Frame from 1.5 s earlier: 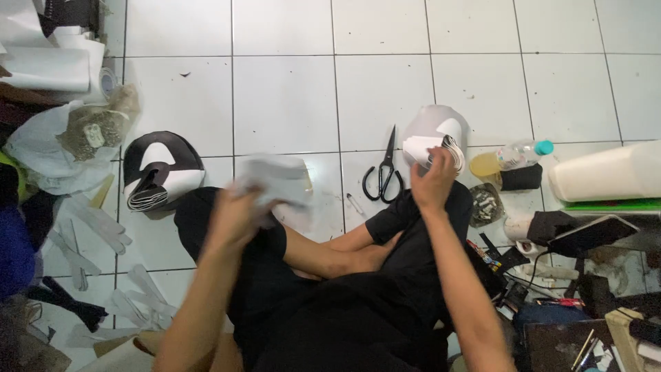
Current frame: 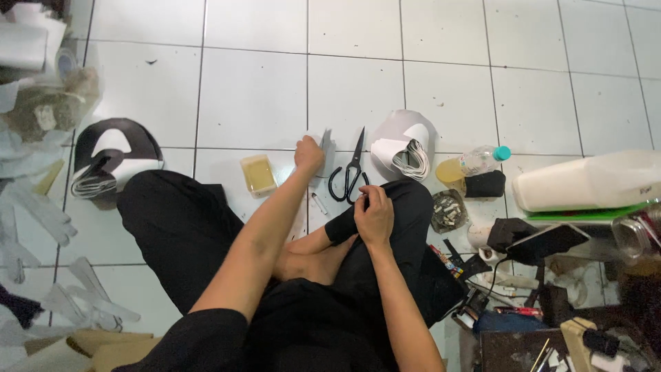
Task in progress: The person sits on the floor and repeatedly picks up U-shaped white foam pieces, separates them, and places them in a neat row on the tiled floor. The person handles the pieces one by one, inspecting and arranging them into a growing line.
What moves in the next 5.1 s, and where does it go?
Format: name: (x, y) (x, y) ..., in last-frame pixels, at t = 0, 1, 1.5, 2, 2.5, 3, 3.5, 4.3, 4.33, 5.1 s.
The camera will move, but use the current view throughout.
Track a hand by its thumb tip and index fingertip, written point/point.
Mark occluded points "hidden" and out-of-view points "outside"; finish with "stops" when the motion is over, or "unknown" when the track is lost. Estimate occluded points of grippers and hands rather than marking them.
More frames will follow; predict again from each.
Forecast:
bunch of U-shaped white foam pieces: (321, 151) (319, 167) stops
U-shaped white foam piece: hidden hidden hidden (325, 289) (308, 237) (332, 246) (331, 247) (329, 216) (329, 215) (326, 206)
left hand: (316, 149)/(310, 146) (303, 238)/(335, 230) (303, 210)/(298, 195) (317, 251)/(319, 248) (310, 223)/(329, 214) (315, 247)/(322, 232) (318, 246)/(319, 228) (317, 204)/(317, 202) (317, 203)/(317, 201) (316, 184)/(319, 195)
right hand: (362, 197)/(360, 192) (315, 222)/(308, 235) (347, 232)/(347, 215) (301, 282)/(311, 273) (340, 245)/(335, 196) (342, 249)/(343, 231) (343, 244)/(341, 224) (349, 205)/(351, 213) (349, 204)/(352, 212) (353, 201)/(355, 202)

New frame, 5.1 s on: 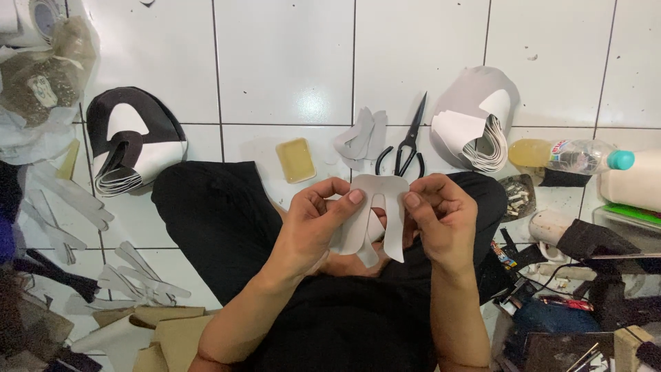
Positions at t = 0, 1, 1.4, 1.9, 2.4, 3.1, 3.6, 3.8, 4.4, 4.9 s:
U-shaped white foam piece: (376, 209) (385, 255) (383, 230) (376, 193) (380, 202) (380, 212) (380, 212) (379, 212) (376, 108) (354, 79)
left hand: (367, 191)/(368, 199) (365, 230)/(374, 226) (367, 210)/(380, 193) (362, 181)/(365, 177) (365, 189)/(370, 178) (365, 197)/(372, 184) (368, 195)/(373, 188) (367, 192)/(372, 186) (339, 190)/(347, 168) (328, 197)/(347, 172)
right hand: (409, 197)/(411, 196) (424, 245)/(425, 239) (422, 220)/(417, 210) (398, 187)/(404, 176) (412, 196)/(419, 190) (409, 207)/(418, 202) (418, 203)/(425, 200) (416, 203)/(418, 196) (385, 99)/(388, 95) (375, 103)/(365, 98)

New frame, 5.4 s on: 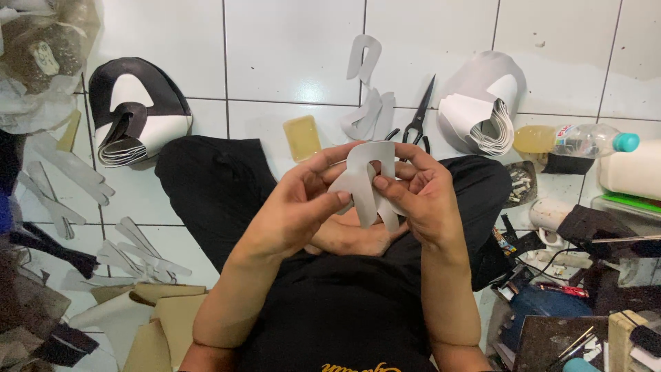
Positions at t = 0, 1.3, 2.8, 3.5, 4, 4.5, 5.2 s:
U-shaped white foam piece: (372, 170) (381, 187) (385, 197) (395, 128) (388, 102) (378, 98) (381, 112)
U-shaped white foam piece: (351, 192) (346, 196) (419, 215) (418, 152) (428, 180) (423, 188) (419, 193)
left hand: (354, 197)/(367, 146) (360, 192)/(359, 150) (358, 180)/(384, 158) (368, 115)/(396, 112) (362, 90)/(398, 72) (355, 85)/(387, 70) (353, 100)/(387, 82)
right hand: (374, 179)/(381, 149) (397, 203)/(397, 176) (400, 213)/(416, 182) (418, 147)/(435, 124) (437, 162)/(435, 153) (427, 170)/(424, 165) (419, 177)/(417, 170)

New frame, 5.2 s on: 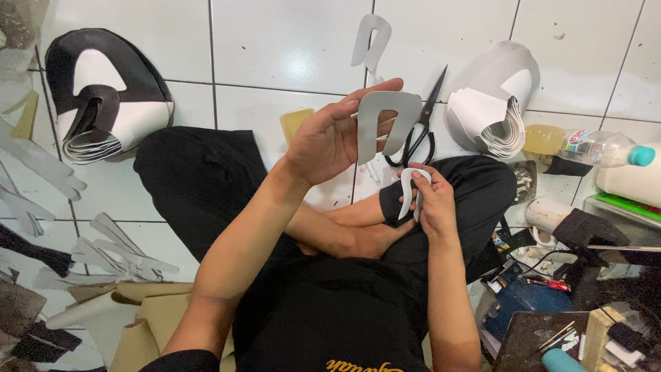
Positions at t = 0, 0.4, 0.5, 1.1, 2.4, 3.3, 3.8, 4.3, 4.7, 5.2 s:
U-shaped white foam piece: (387, 121) (390, 123) (390, 124) (393, 124) (255, 57) (248, 54) stops
U-shaped white foam piece: (413, 190) (412, 191) (412, 191) (414, 188) (419, 168) (409, 189) (418, 180) (414, 173) (395, 139) (399, 65)
left hand: (354, 101)/(393, 81) (357, 102)/(400, 82) (357, 103)/(399, 83) (359, 105)/(399, 86) (241, 47)/(234, 28) (370, 169)/(407, 141) (359, 160)/(415, 158) (350, 153)/(416, 152) (340, 117)/(385, 125) (381, 47)/(400, 52)
right hand: (414, 174)/(412, 165) (414, 176)/(410, 166) (415, 176)/(411, 166) (419, 174)/(413, 164) (425, 179)/(417, 140) (423, 191)/(403, 144) (474, 167)/(408, 131) (441, 172)/(450, 159) (445, 176)/(452, 169) (446, 174)/(452, 168)

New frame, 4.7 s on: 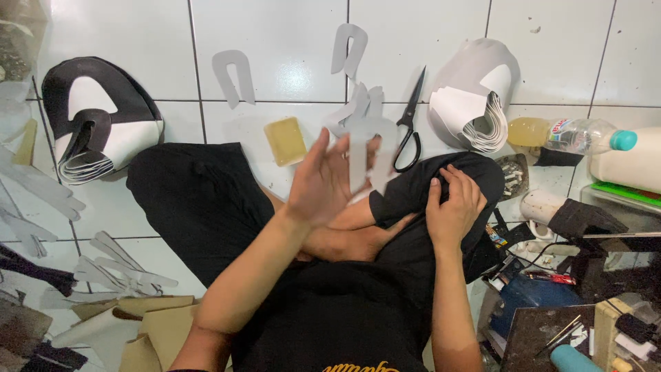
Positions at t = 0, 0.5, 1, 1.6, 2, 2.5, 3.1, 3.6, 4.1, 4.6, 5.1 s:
bunch of U-shaped white foam pieces: (357, 105) (357, 105) (357, 105) (371, 118) (371, 139) (405, 195) hidden (432, 286) (394, 237) (385, 179) (374, 189)
U-shaped white foam piece: (372, 148) (379, 75) (382, 42) stops
U-shaped white foam piece: hidden hidden hidden hidden hidden hidden hidden (438, 182) (528, 176) (467, 222) hidden
left hand: (322, 130)/(366, 134) (362, 60)/(382, 63) (369, 128)/(345, 98) (362, 114)/(348, 104) (358, 132)/(350, 117) (339, 120)/(343, 112) (358, 152)/(403, 151) (355, 155)/(421, 154) (341, 133)/(414, 110) (342, 125)/(436, 92) (351, 124)/(434, 99)
right hand: (435, 178)/(442, 172) (436, 177)/(441, 171) (435, 171)/(441, 169) (426, 163)/(438, 156) (365, 133)/(377, 143) (386, 149)/(385, 138) (406, 165)/(412, 120) (424, 166)/(428, 145) (568, 178)/(566, 178) (484, 222)/(486, 218) (487, 160)/(511, 147)

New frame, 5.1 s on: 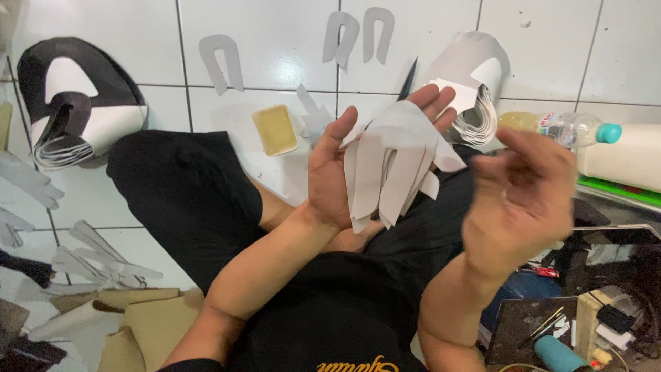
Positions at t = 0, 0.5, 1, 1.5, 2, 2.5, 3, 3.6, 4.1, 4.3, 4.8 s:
bunch of U-shaped white foam pieces: (393, 160) (384, 126) (384, 143) (368, 157) (360, 158) (356, 125) (360, 110) (355, 160) (385, 179) (383, 194) (360, 188)
U-shaped white foam piece: hidden hidden hidden hidden hidden hidden hidden (395, 150) (475, 256) (419, 240) (399, 190)
left hand: (353, 110)/(433, 88) (334, 81)/(427, 41) (378, 159)/(409, 64) (373, 191)/(389, 72) (362, 203)/(381, 85) (358, 158)/(372, 50) (359, 117)/(366, 63) (363, 169)/(383, 112) (385, 178)/(393, 127) (385, 184)/(379, 169) (373, 190)/(369, 152)
right hand: (487, 148)/(510, 135) (408, 185)/(410, 181) (440, 188)/(453, 173) (390, 171)/(428, 142) (394, 177)/(442, 142) (398, 138)/(422, 96) (379, 115)/(422, 78) (404, 150)/(432, 150) (507, 271)/(503, 254) (454, 227)/(452, 214) (405, 180)/(424, 174)

